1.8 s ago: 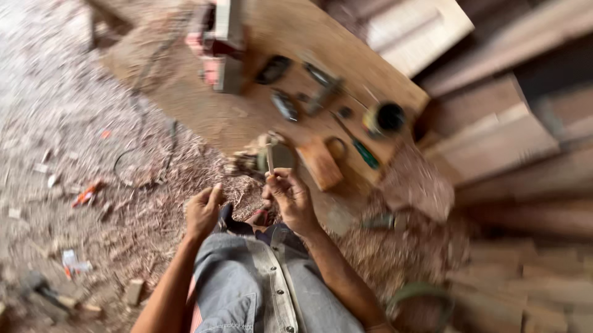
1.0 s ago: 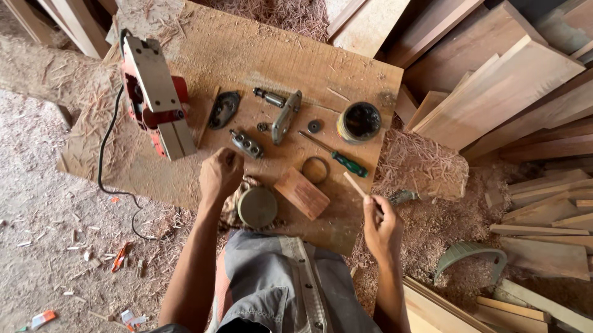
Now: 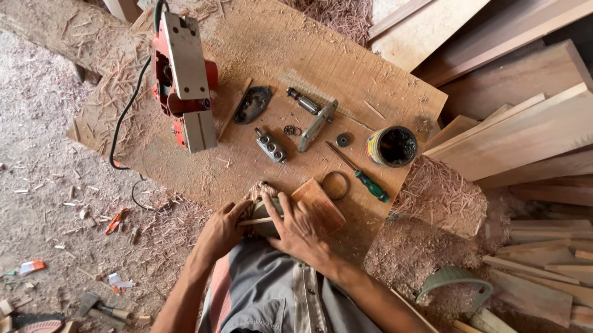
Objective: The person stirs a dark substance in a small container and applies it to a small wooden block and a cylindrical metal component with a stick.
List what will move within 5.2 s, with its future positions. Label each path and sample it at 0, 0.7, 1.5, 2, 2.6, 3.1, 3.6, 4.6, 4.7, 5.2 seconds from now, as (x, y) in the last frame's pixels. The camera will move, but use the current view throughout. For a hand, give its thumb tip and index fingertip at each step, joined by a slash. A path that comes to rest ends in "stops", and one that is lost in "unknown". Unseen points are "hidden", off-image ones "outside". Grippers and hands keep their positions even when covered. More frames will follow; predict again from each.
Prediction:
thin wooden stick: (261, 220) (371, 193) (362, 195) (372, 183) (376, 190) (351, 252) (372, 281) hidden hidden (357, 308)
round greenish lid: (267, 216) (347, 204) stops
checkered cloth rag: (255, 196) (239, 170) (233, 178) stops
small metal ball bearing: (290, 130) (290, 130) (292, 154) (293, 173) (321, 209) (336, 235) (348, 262) (329, 242) (330, 246) (338, 254)
left hand: (242, 222)/(249, 199) (243, 182)/(224, 182) (286, 131)/(282, 120) (290, 177)/(298, 168) (321, 216)/(323, 209) (332, 239)/(331, 231) (337, 267)/(336, 253) (333, 255)/(319, 236) (334, 260)/(320, 240) (335, 273)/(329, 249)
right hand: (269, 242)/(267, 193) (365, 201)/(362, 192) (363, 204)/(370, 188) (373, 191)/(378, 179) (374, 198)/(376, 191) (344, 252)/(342, 237) (354, 281)/(353, 265) (350, 284)/(352, 286) (353, 282)/(353, 272) (359, 286)/(338, 275)

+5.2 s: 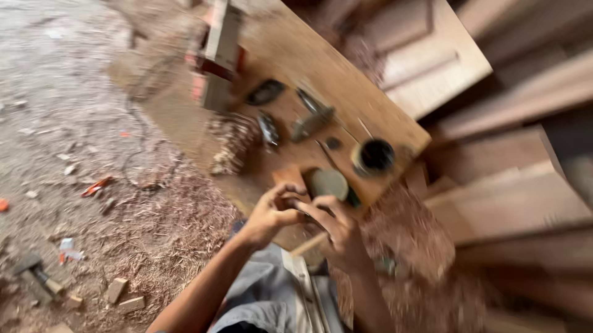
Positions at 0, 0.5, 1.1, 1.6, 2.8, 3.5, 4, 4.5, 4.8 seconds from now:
thin wooden stick: (309, 244) (321, 251) (320, 225) (320, 209) (314, 205) (309, 191) stops
small metal ball bearing: (309, 201) (315, 207) (316, 214) (304, 197) (300, 194) hidden hidden hidden (298, 187)
left hand: (300, 215)/(302, 193) (319, 211)/(317, 193) (305, 205)/(313, 189) (273, 194)/(268, 202) (302, 202)/(301, 187) (295, 202)/(298, 183) (294, 192)/(295, 177) (297, 193)/(298, 179) (299, 193)/(299, 181)
right hand: (318, 227)/(303, 203) (313, 219)/(327, 203) (315, 225)/(311, 206) (312, 209)/(320, 191) (322, 217)/(325, 206) (320, 197)/(323, 198) (320, 198)/(319, 189) (309, 199)/(311, 194) (324, 191)/(324, 194)

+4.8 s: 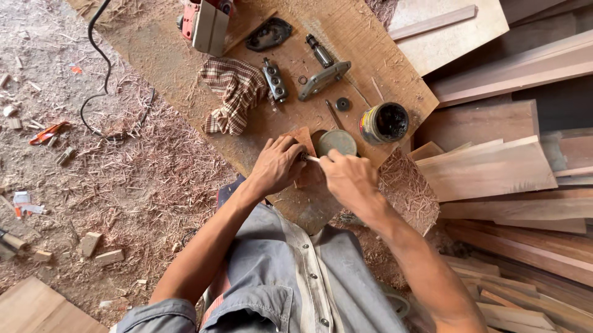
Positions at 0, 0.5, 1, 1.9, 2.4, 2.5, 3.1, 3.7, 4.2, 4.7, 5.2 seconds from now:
thin wooden stick: (316, 160) (332, 179) (341, 193) hidden hidden hidden (356, 179) (424, 159) (412, 191) (513, 231) (532, 289)
small metal ball bearing: (302, 157) (319, 162) (339, 173) (344, 205) (343, 197) (344, 196) hidden hidden hidden (301, 157) (301, 157)
open can of dark grease: (385, 123) (385, 123) (385, 123) (385, 123) (385, 123) (385, 123) (385, 123) (385, 123) (393, 127) (457, 159) (444, 190)
left hand: (302, 164)/(303, 151) (316, 167)/(323, 155) (336, 178)/(354, 169) (359, 223)/(367, 202) (357, 218)/(359, 195) (357, 217)/(360, 194) (297, 156)/(303, 138) (327, 156)/(332, 137) (384, 145)/(412, 96) (434, 200)/(461, 102) (425, 229)/(453, 131)
right hand: (330, 164)/(329, 166) (339, 189)/(339, 182) (347, 202)/(340, 198) (343, 213)/(343, 206) (345, 205)/(350, 198) (346, 206)/(350, 200) (365, 196)/(358, 193) (428, 171)/(432, 171) (412, 207)/(412, 203) (502, 263)/(515, 263) outside

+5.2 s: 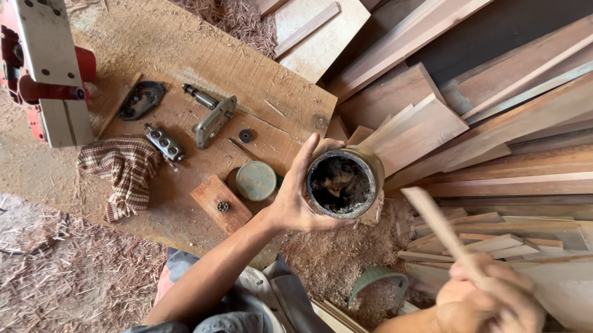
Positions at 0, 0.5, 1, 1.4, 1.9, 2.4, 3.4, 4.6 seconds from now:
thin wooden stick: (449, 240) (362, 226) (371, 240) (362, 235) (380, 240) (373, 249) (368, 241) (387, 241)
open can of dark grease: (343, 183) (345, 210) (342, 213) (346, 222) (346, 223) (344, 222) (345, 223) (344, 214)
left hand: (346, 225)/(314, 132) (338, 245)/(330, 160) (333, 246)/(325, 162) (335, 250)/(337, 176) (338, 255)/(336, 168) (337, 256)/(336, 165) (333, 252)/(336, 173) (342, 246)/(333, 164)
right hand: (491, 296)/(496, 275) (367, 259)/(371, 243) (377, 276)/(384, 265) (356, 261)/(365, 249) (372, 260)/(387, 251) (370, 273)/(384, 262) (368, 274)/(375, 266) (389, 260)/(398, 254)

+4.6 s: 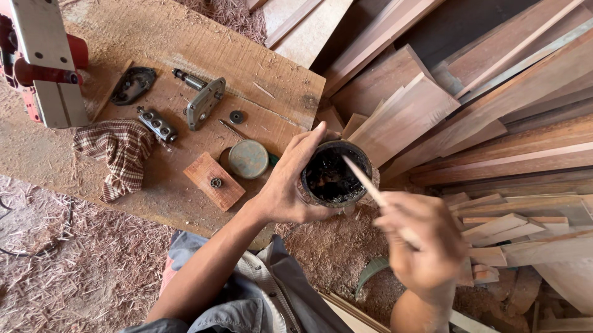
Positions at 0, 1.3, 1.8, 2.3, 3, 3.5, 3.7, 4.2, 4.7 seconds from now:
thin wooden stick: (378, 198) (365, 186) (376, 188) (385, 192) (374, 183) (382, 187) (373, 186) (379, 186) (372, 185)
left hand: (336, 211)/(321, 124) (333, 211)/(320, 129) (333, 213)/(324, 131) (334, 213)/(326, 132) (335, 215)/(330, 135) (331, 212)/(326, 133) (331, 215)/(330, 135) stops
right hand: (381, 216)/(389, 209) (363, 189)/(370, 185) (390, 191)/(392, 187) (395, 196)/(399, 193) (392, 184)/(392, 181) (394, 190)/(396, 188) (372, 187)/(379, 184) (394, 191)/(397, 187) (374, 186)/(382, 186)

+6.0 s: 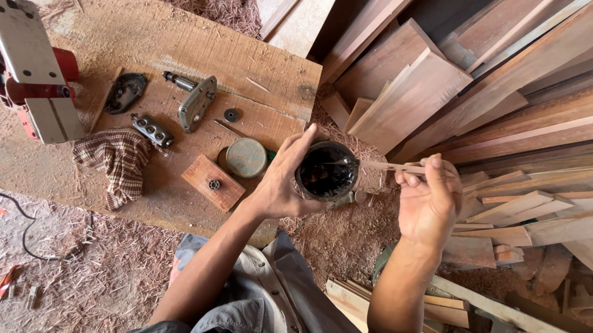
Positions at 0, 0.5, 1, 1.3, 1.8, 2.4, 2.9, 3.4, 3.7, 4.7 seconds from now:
thin wooden stick: (389, 166) (383, 161) (348, 152) (352, 152) (321, 166) (308, 170) (307, 178) (298, 200) (295, 202) (266, 198)
small metal ball bearing: (214, 185) (214, 185) (214, 185) (215, 183) (216, 180) (223, 183) (239, 187) (244, 194) (249, 194) (224, 191)
open can of dark grease: (327, 171) (308, 159) (272, 116) stops
left hand: (325, 206)/(314, 124) (313, 190)/(290, 117) (287, 136)/(248, 92) (285, 139)/(248, 90) (227, 191)/(214, 173) (240, 190)/(234, 175) (255, 200)/(251, 179) (257, 209)/(260, 186) (260, 209)/(258, 190) (236, 206)/(226, 190)
right hand: (439, 162)/(432, 167) (438, 172)/(415, 177) (375, 162)/(362, 161) (376, 170)/(369, 167) (332, 185)/(323, 174) (322, 185)/(312, 177) (321, 192)/(312, 184) (308, 209)/(299, 200) (303, 214)/(295, 200) (274, 205)/(271, 196)

